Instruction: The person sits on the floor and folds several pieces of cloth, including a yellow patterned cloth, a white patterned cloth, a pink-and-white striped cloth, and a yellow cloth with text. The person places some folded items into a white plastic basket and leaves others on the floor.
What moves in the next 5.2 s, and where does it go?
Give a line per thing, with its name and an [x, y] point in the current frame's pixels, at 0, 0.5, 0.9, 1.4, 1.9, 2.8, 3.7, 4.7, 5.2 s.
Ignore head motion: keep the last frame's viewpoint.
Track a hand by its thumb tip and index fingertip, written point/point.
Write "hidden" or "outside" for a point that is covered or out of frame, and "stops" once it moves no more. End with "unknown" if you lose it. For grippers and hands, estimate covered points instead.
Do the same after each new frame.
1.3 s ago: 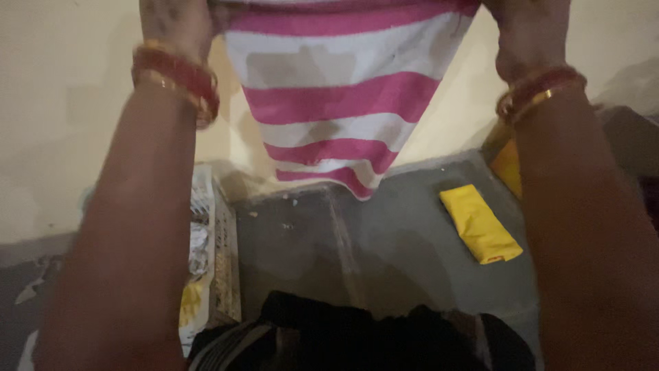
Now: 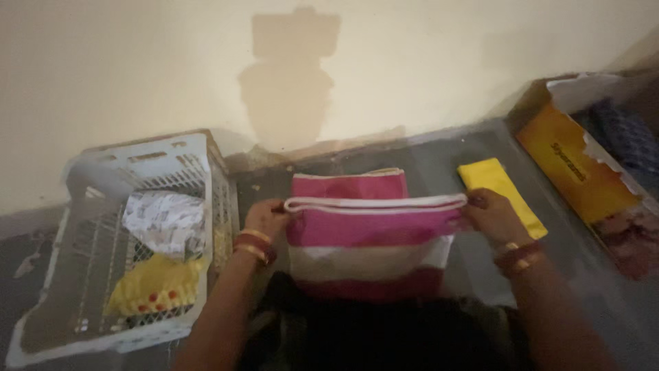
pink-and-white striped cloth: [369, 239] [361, 224] [356, 225] [359, 221] [356, 194] [353, 197] [351, 191] [367, 235] [367, 228]
left hand: [297, 214]/[293, 211] [305, 180]/[298, 176] [306, 196]/[285, 178] [312, 251]/[304, 240] [309, 223]/[298, 207] [315, 240]/[317, 229] [313, 228]/[313, 226] [300, 234]/[306, 222] [317, 218]/[307, 203]
right hand: [461, 205]/[454, 201] [411, 174]/[416, 168] [396, 197]/[400, 183] [409, 253]/[414, 244] [395, 234]/[401, 213] [394, 243]/[387, 226] [380, 239]/[386, 221] [425, 242]/[427, 235] [420, 216]/[429, 202]

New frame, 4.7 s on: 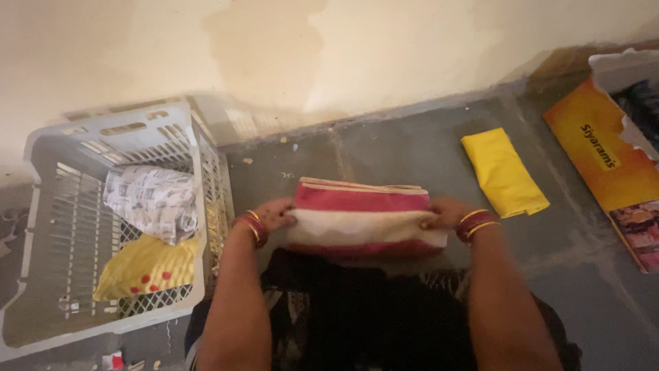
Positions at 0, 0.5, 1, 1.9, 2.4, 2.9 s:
pink-and-white striped cloth: [364, 220] [364, 211] [363, 212] [362, 208] [361, 206] [368, 214]
left hand: [294, 219]/[300, 206] [311, 202]/[300, 186] [313, 211]/[291, 210] [354, 207]/[340, 175] [388, 236]/[374, 200] [380, 273]/[387, 236]
right hand: [424, 226]/[426, 218] [418, 198]/[427, 183] [380, 194]/[385, 184] [349, 194]/[333, 190] [381, 194]/[379, 194] [370, 203]/[375, 186]

